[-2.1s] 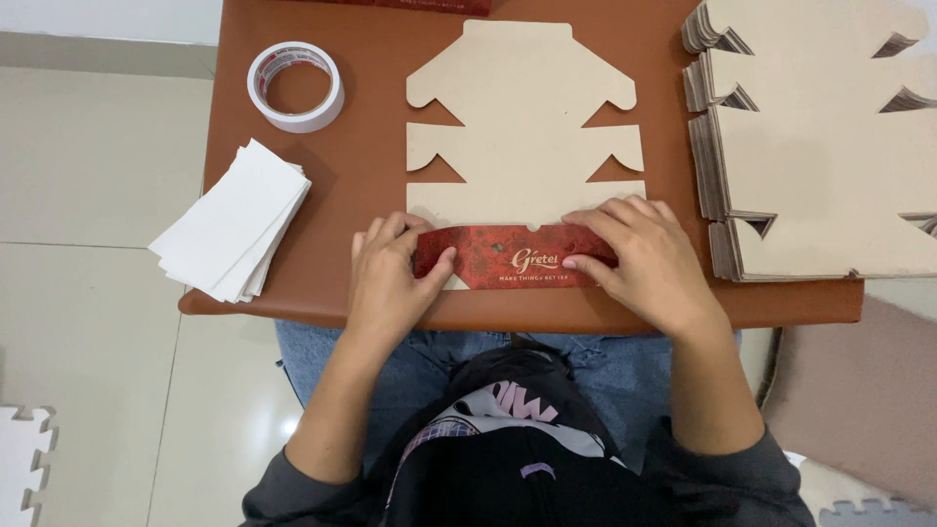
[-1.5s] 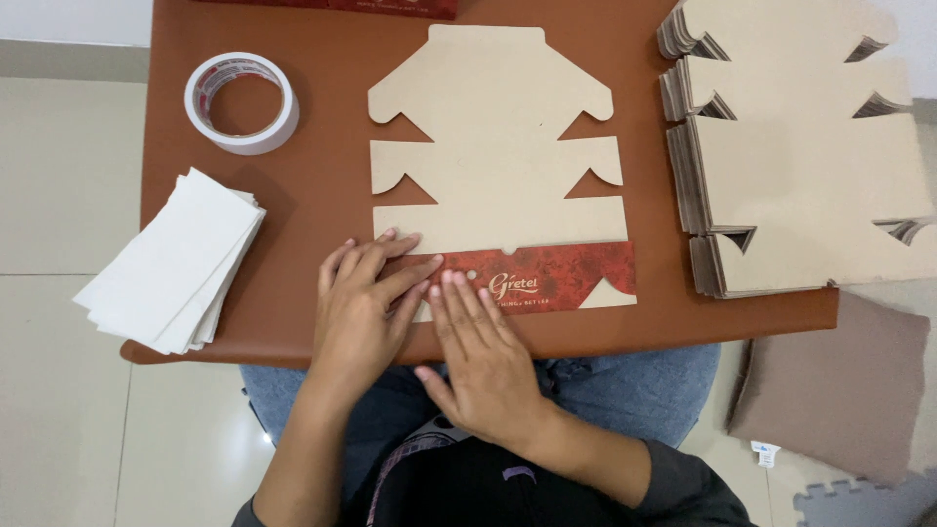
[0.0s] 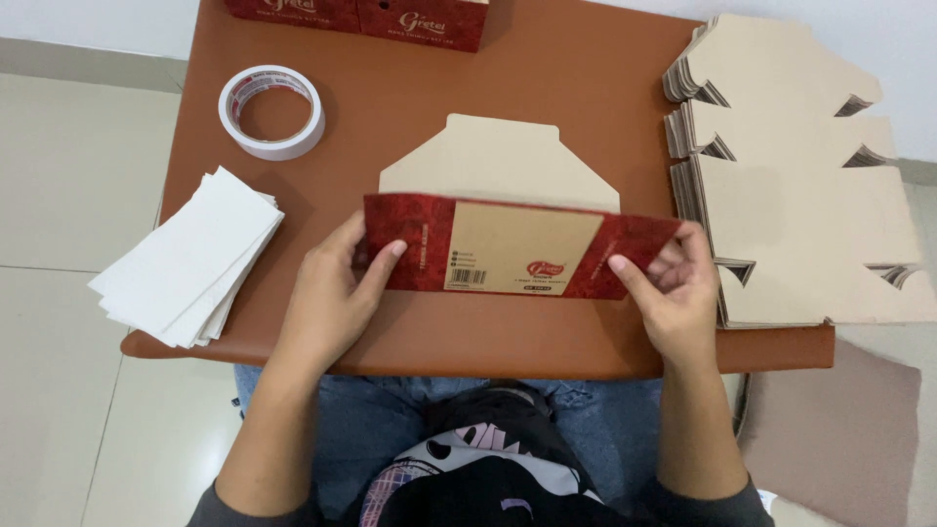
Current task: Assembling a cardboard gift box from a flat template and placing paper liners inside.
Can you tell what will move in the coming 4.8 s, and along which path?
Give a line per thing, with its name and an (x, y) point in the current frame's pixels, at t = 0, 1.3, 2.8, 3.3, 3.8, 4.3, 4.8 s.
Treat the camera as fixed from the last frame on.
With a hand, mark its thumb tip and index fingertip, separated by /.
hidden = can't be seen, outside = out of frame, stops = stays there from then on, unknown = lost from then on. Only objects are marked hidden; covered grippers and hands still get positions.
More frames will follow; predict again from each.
red and tan cardboard box template: (505, 222) (492, 226) (531, 232) (496, 269) (500, 221) stops
left hand: (403, 242)/(403, 221) (437, 286)/(429, 225) (401, 219)/(427, 203) (402, 311)/(429, 281) (435, 211)/(410, 196) (425, 220)/(428, 195) (416, 219)/(429, 197)
right hand: (612, 261)/(644, 225) (565, 330)/(583, 274) (599, 248)/(608, 235) (594, 311)/(564, 296) (558, 217)/(567, 203) (537, 256)/(542, 202) (400, 301)/(418, 230)

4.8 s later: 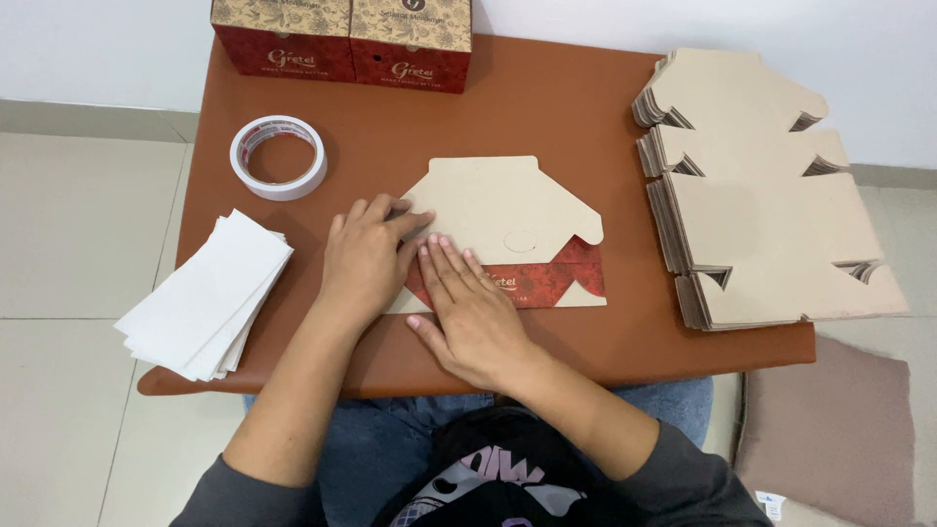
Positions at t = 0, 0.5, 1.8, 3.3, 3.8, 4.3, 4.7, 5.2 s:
red and tan cardboard box template: (490, 243) (486, 245) (495, 248) (525, 251) (529, 246) (552, 247) (541, 239) (508, 241)
left hand: (417, 244)/(428, 223) (426, 232)/(423, 224) (436, 221)/(439, 191) (491, 328)/(460, 308) (437, 302)/(488, 264) (449, 333)/(478, 281) (459, 305)/(479, 289) (396, 315)/(409, 305)
right hand: (407, 321)/(420, 254) (544, 250)/(539, 232) (461, 207)/(442, 185) (587, 264)/(580, 225) (546, 292)/(591, 221) (659, 273)/(641, 234) (657, 264)/(632, 236) (576, 273)/(564, 244)

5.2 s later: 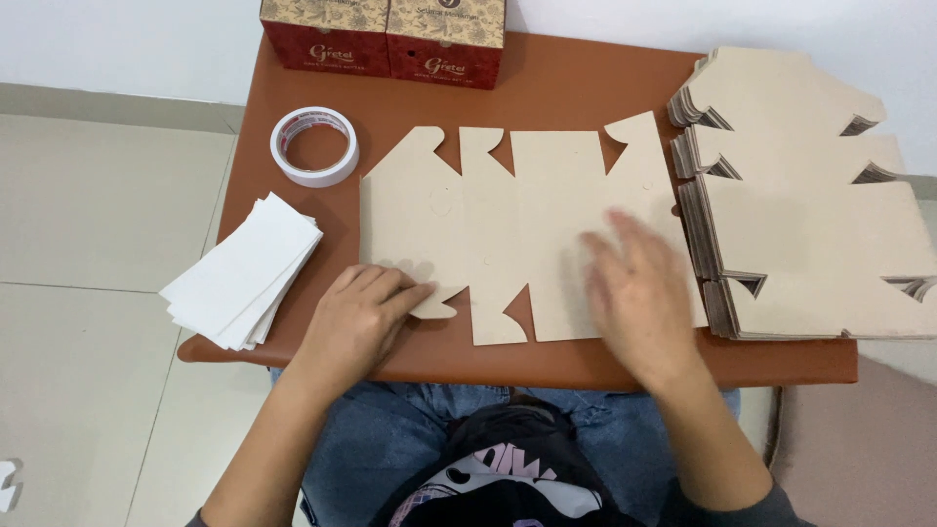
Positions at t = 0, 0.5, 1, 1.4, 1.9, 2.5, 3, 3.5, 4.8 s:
red and tan cardboard box template: (527, 234) (522, 230) (513, 232) (520, 232) (523, 231) (524, 225) (525, 222) (527, 223) (506, 223)
left hand: (413, 301)/(427, 293) (396, 266)/(406, 269) (368, 262)/(413, 231) (426, 292)/(409, 243) (432, 301)/(420, 293) (473, 299)/(480, 284) (447, 298)/(464, 238) (484, 328)/(484, 265) (487, 307)/(512, 242)
right hand: (595, 271)/(584, 240) (460, 322)/(447, 275) (383, 327)/(375, 278) (472, 351)/(463, 282) (520, 266)/(516, 236) (550, 272)/(538, 246) (462, 328)/(457, 282) (511, 352)/(508, 289) (490, 334)/(509, 265)

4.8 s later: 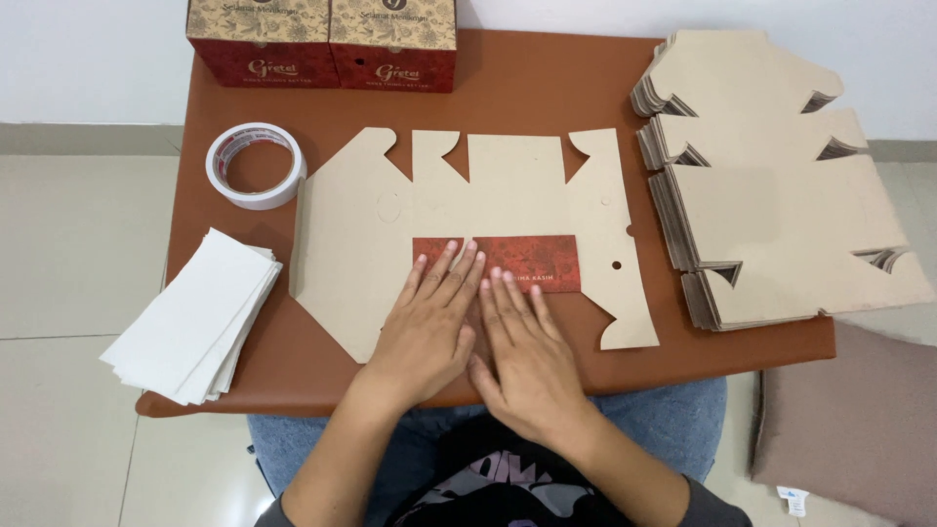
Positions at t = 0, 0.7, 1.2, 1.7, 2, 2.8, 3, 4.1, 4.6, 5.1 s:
red and tan cardboard box template: (476, 237) (476, 238) (474, 235) (469, 233) (473, 234) (550, 272) (592, 327) (446, 273) (451, 258) (454, 257)
left hand: (463, 325)/(484, 256) (490, 318)/(475, 258) (576, 356)/(586, 300) (571, 356)/(578, 288) (562, 352)/(566, 266) (583, 386)/(597, 354) (545, 431)/(587, 407) (275, 239)/(312, 208) (502, 409)/(497, 310) (527, 369)/(526, 306)
right hand: (470, 355)/(482, 281) (625, 360)/(605, 308) (610, 285)/(630, 242) (582, 334)/(588, 291) (593, 323)/(623, 273) (656, 329)/(707, 277) (661, 316)/(658, 280) (580, 295)/(576, 281) (577, 285)/(586, 244) (585, 315)/(590, 270)

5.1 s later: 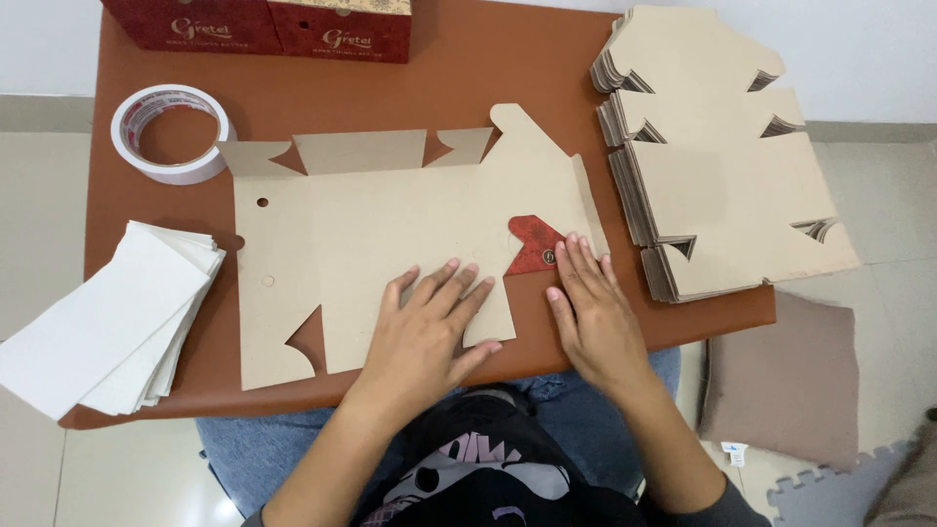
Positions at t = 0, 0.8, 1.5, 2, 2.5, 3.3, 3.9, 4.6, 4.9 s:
red and tan cardboard box template: (416, 237) (410, 234) (399, 231) (391, 223) (413, 211) (405, 217) (414, 222) (412, 212) (409, 215)
left hand: (496, 349)/(492, 285) (493, 285)/(476, 273) (394, 308)/(407, 277) (371, 321)/(370, 284) (335, 293)/(352, 275) (270, 299)/(275, 224) (258, 391)/(246, 305) (238, 307)/(239, 277) (226, 319)/(223, 274)
right hand: (550, 292)/(554, 247) (502, 313)/(503, 271) (466, 320)/(459, 270) (432, 341)/(422, 297) (430, 258)/(415, 223) (349, 356)/(325, 296) (357, 343)/(341, 303) (327, 348)/(299, 309) (284, 352)/(271, 318)

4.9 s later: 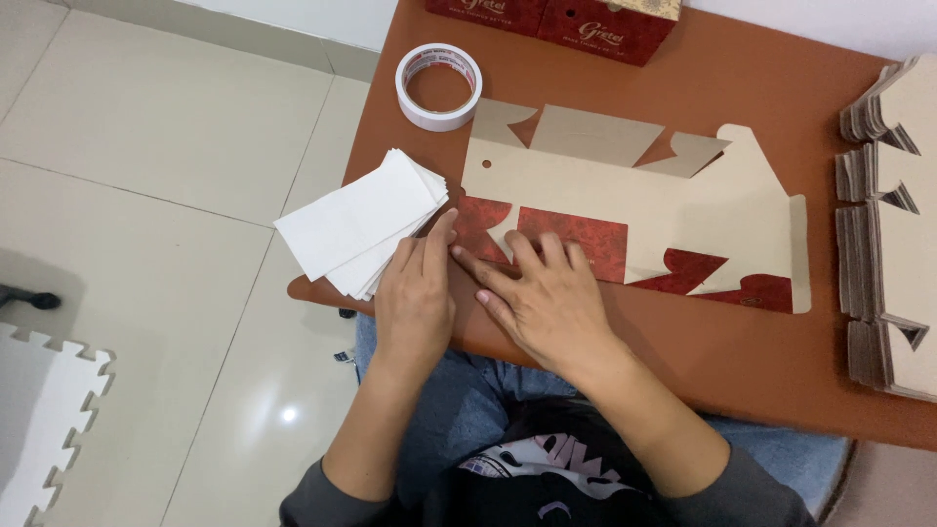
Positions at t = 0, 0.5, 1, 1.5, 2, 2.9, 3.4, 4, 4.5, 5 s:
red and tan cardboard box template: (630, 208) (639, 206) (697, 211) (767, 225) (774, 240) (766, 238) (674, 222) (668, 229) (652, 216) (640, 208)
left hand: (437, 251)/(451, 213) (466, 259)/(459, 214) (659, 372)/(665, 360) (630, 348)/(669, 348) (651, 325)/(659, 323) (646, 137)/(632, 147) (538, 231)/(536, 210) (626, 291)/(634, 282) (652, 276)/(639, 278) (654, 276)/(642, 293)
right hand: (475, 295)/(467, 263) (693, 293)/(734, 230) (766, 242)/(825, 173) (822, 395)/(839, 365) (642, 393)/(699, 359) (722, 391)/(713, 379) (736, 352)/(723, 334) (735, 349)/(731, 346) (738, 316)/(745, 316) (732, 302)/(740, 305)

